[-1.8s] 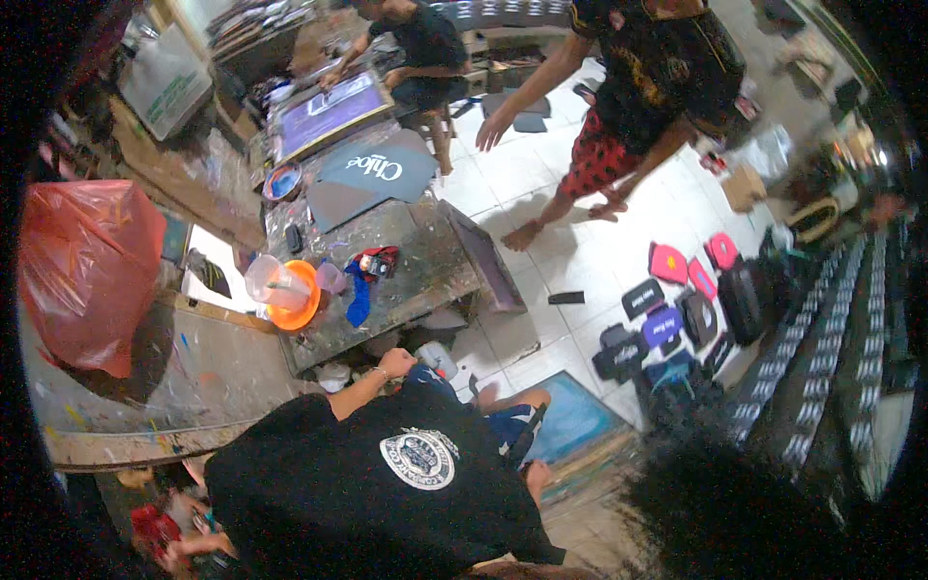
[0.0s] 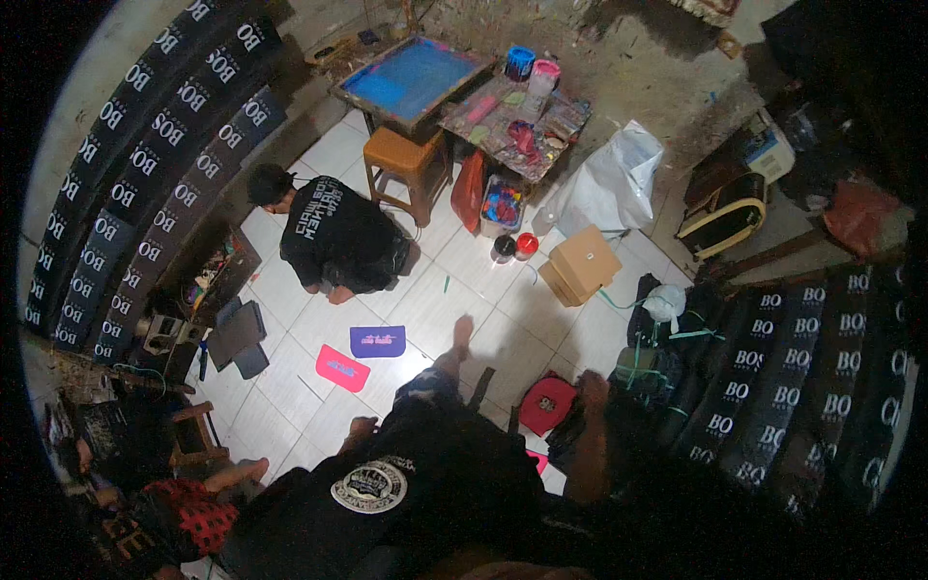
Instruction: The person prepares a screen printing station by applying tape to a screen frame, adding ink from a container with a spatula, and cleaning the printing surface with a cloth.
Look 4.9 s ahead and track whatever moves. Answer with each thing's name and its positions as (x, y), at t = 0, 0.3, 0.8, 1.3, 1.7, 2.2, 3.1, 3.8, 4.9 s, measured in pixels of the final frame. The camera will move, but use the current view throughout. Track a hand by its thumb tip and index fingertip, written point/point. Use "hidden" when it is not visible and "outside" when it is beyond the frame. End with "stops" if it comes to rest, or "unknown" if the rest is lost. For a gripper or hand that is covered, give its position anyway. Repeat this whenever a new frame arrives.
small tape-wrapped squeegee: hidden hidden (547, 139) (547, 139) (568, 130) (534, 244) (552, 392) (560, 405) (515, 431)
red ink can: (526, 245) (526, 245) (526, 245) (526, 245) (526, 245) (526, 245) (526, 245) (524, 245) (475, 320)
left hand: (383, 425)/(378, 421) (412, 348)/(411, 349) (404, 336)/(411, 343) (449, 378)/(449, 384) (455, 352)/(456, 355) (547, 230)/(550, 238) (555, 394)/(559, 407) (563, 405)/(562, 420) (508, 435)/(510, 423)
right hand: (581, 376)/(584, 377) (575, 392)/(579, 393) (567, 250)/(578, 245) (547, 158)/(551, 138) (572, 131)/(574, 132) (558, 244)/(552, 243) (539, 264)/(539, 238) (534, 262)/(531, 234) (502, 310)/(460, 295)

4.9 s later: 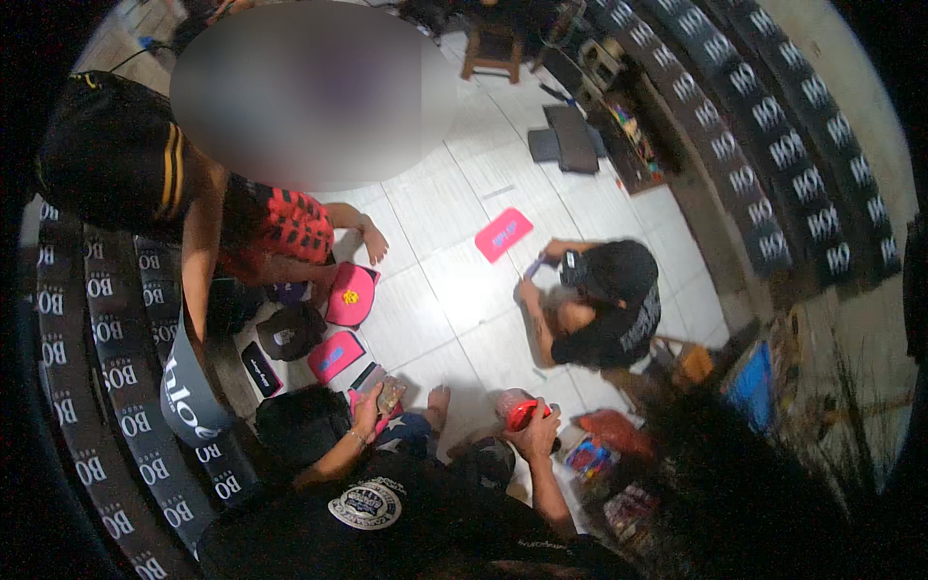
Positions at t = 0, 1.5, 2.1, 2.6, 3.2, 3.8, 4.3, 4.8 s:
small tape-wrapped squeegee: (377, 387) hidden (212, 142) (205, 65) (223, 20) outside outside outside
red ink can: (519, 412) (298, 54) (249, 29) (244, 16) outside outside outside outside
left hand: (379, 382)/(389, 388) (294, 185)/(302, 199) (219, 132)/(218, 142) (205, 59)/(206, 67) (223, 17)/(221, 23) outside outside outside
right hand: (508, 431)/(542, 399) (323, 78)/(313, 63) (265, 49)/(263, 34) (252, 34)/(256, 22) (269, 12)/(284, 0) outside outside outside

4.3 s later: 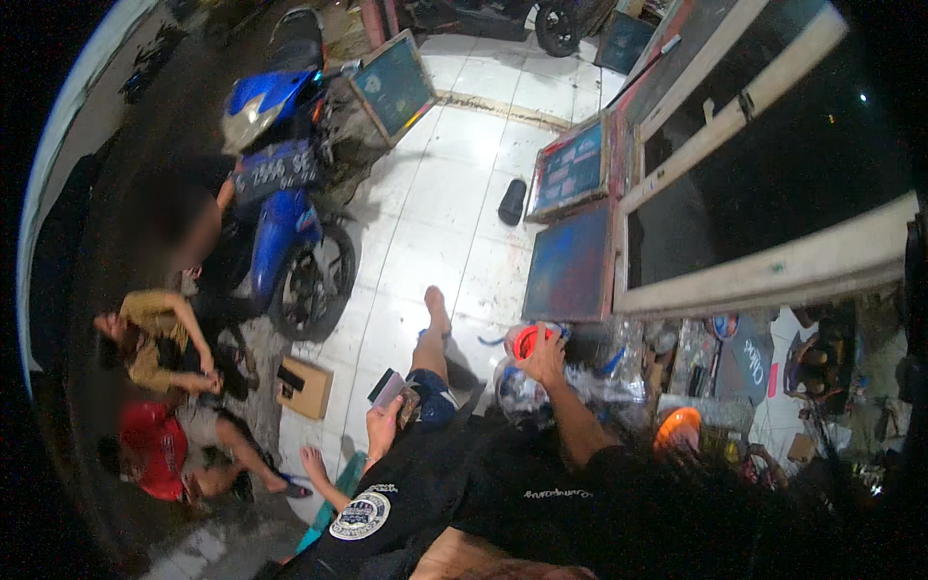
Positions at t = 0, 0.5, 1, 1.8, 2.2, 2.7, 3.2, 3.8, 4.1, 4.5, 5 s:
small tape-wrapped squeegee: (393, 394) (419, 146) (425, 92) outside (632, 18) (690, 34) (710, 47) (725, 59) (732, 71) (728, 62) (717, 45)
red ink can: (528, 344) (540, 185) (568, 72) (636, 29) (675, 42) (725, 65) (746, 65) (705, 23) (682, 13) stops
left hand: (399, 398)/(396, 422) (424, 146)/(421, 159) (441, 88)/(434, 96) outside/(570, 3) (633, 17)/(625, 20) (694, 35)/(686, 35) (715, 49)/(712, 52) (726, 57)/(724, 61) (733, 68)/(732, 73) (728, 59)/(728, 64) (718, 43)/(717, 46)
right hand: (515, 361)/(540, 327) (530, 199)/(563, 174) (561, 80)/(587, 70) (627, 28)/(648, 33) (668, 38)/(687, 47) (721, 62)/(736, 69) (746, 68)/(752, 64) (709, 29)/(699, 16) (686, 19)/(674, 7) (684, 20)/(669, 8) outside

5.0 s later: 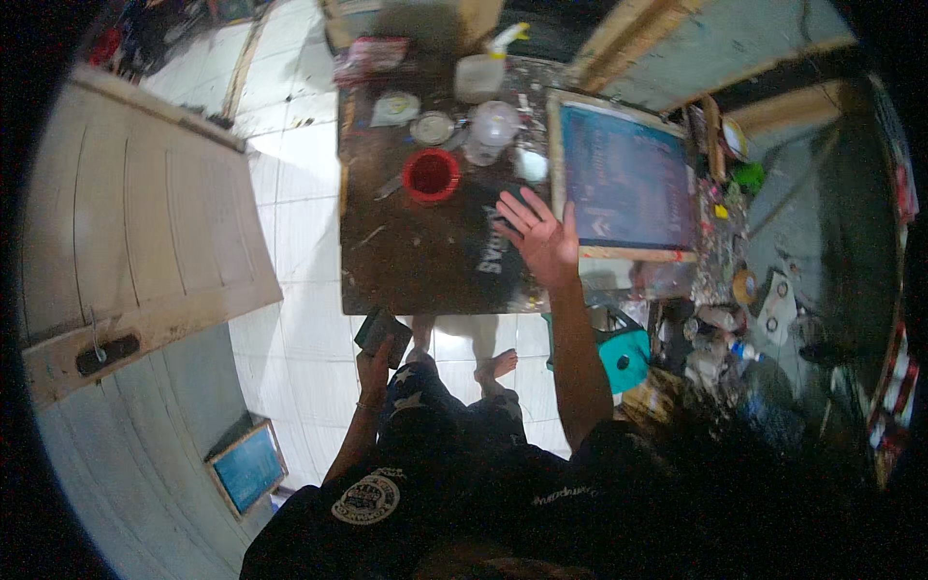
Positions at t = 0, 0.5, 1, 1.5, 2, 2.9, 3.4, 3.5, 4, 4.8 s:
small tape-wrapped squeegee: (383, 335) (544, 343) (646, 331) (703, 266) (667, 175) (671, 167) (669, 171) (667, 170) (665, 169) (701, 265)
left hand: (387, 339)/(389, 338) (551, 350)/(542, 351) (607, 338)/(605, 341) (572, 335)/(561, 329) (595, 363)/(583, 358) (616, 369)/(609, 343) (610, 354)/(602, 334) (608, 356)/(600, 336) (601, 352)/(593, 338) (609, 330)/(603, 321)
right hand: (555, 206)/(521, 187) (589, 373)/(595, 351) (644, 342)/(648, 329) (710, 275)/(711, 265) (673, 179)/(668, 165) (678, 170)/(673, 154) (676, 177)/(672, 160) (674, 178)/(670, 161) (671, 177)/(667, 160) (714, 269)/(716, 258)

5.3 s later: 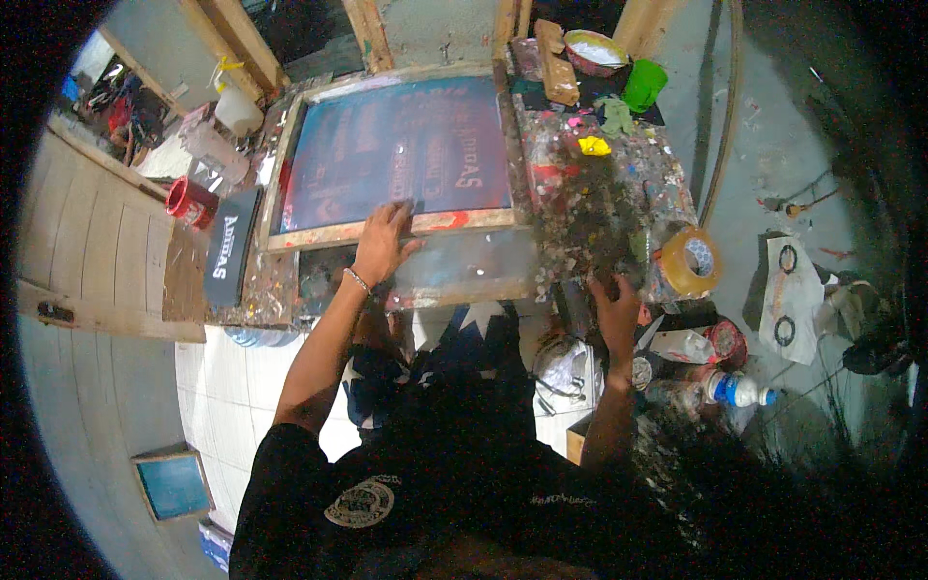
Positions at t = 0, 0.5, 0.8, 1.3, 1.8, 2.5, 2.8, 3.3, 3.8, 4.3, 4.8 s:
small tape-wrapped squeegee: (583, 300) (590, 285) (474, 235) (412, 272) (407, 265) (438, 281) (442, 297) (494, 303) (487, 288) (428, 249) (389, 253)
long wooden squeegee: (555, 62) (555, 62) (555, 62) (549, 65) (558, 46) (655, 445) (565, 413) (549, 376) hidden hidden hidden
left hand: (421, 238)/(412, 203) (426, 244)/(413, 212) (471, 229)/(469, 223) (398, 268)/(403, 272) (405, 265)/(408, 272) (424, 266)/(439, 250) (430, 282)/(433, 267) (503, 284)/(487, 268) (484, 284)/(479, 278) (423, 239)/(425, 239) (377, 248)/(381, 256)
right hand: (596, 284)/(608, 277) (613, 270)/(626, 263) (506, 222)/(513, 205) (542, 97)/(571, 82) (564, 73)/(562, 71) (578, 503)/(625, 492) (552, 458)/(568, 449) (544, 408)/(552, 403) (566, 394)/(573, 388) (579, 154)/(583, 138) (528, 85)/(563, 74)

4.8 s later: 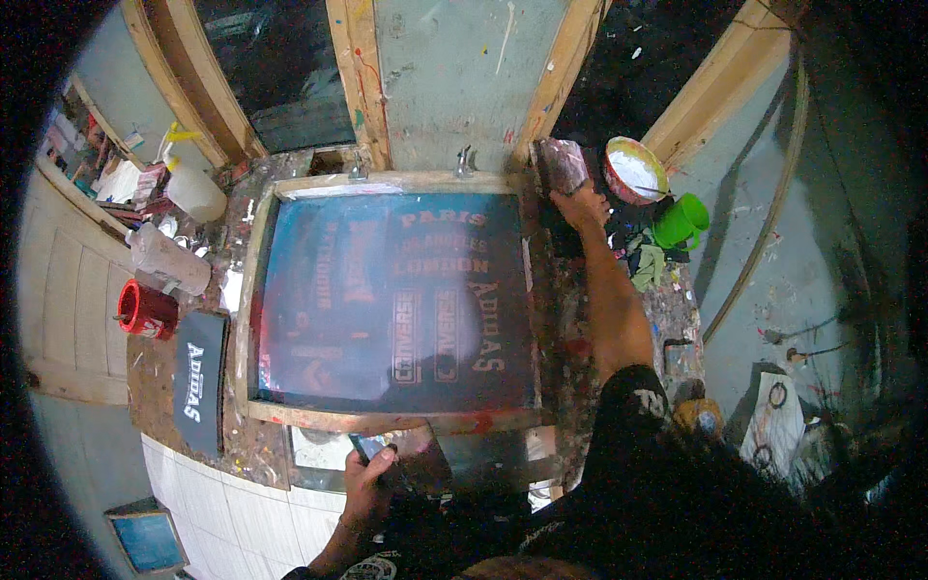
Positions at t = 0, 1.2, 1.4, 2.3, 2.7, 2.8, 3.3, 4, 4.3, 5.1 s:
small tape-wrapped squeegee: (402, 452) (451, 479) (490, 499) (492, 523) (513, 506) (511, 506) (504, 472) (428, 458) (416, 447) (425, 447)
wide dark reddish squeegee: (560, 167) (710, 521) (640, 544) hidden hidden hidden hidden hidden hidden hidden
pale green cloth: (648, 265) (648, 265) (648, 265) (648, 265) (648, 265) (648, 265) (648, 265) (641, 256) (608, 273) (619, 252)
left hand: (388, 450)/(391, 452) (440, 476)/(435, 449) (483, 498)/(482, 470) (503, 521)/(480, 500) (516, 514)/(502, 493) (510, 512)/(502, 492) (499, 477)/(498, 461) (417, 454)/(422, 445) (405, 444)/(408, 437) (416, 442)/(416, 431)
right hand: (550, 196)/(589, 182) (673, 574)/(692, 533) outside/(625, 552) (501, 477)/(508, 474) (508, 477)/(529, 472) (515, 479)/(541, 472) (631, 460)/(642, 426) (638, 257)/(641, 242) (609, 244)/(609, 224) (613, 260)/(613, 246)

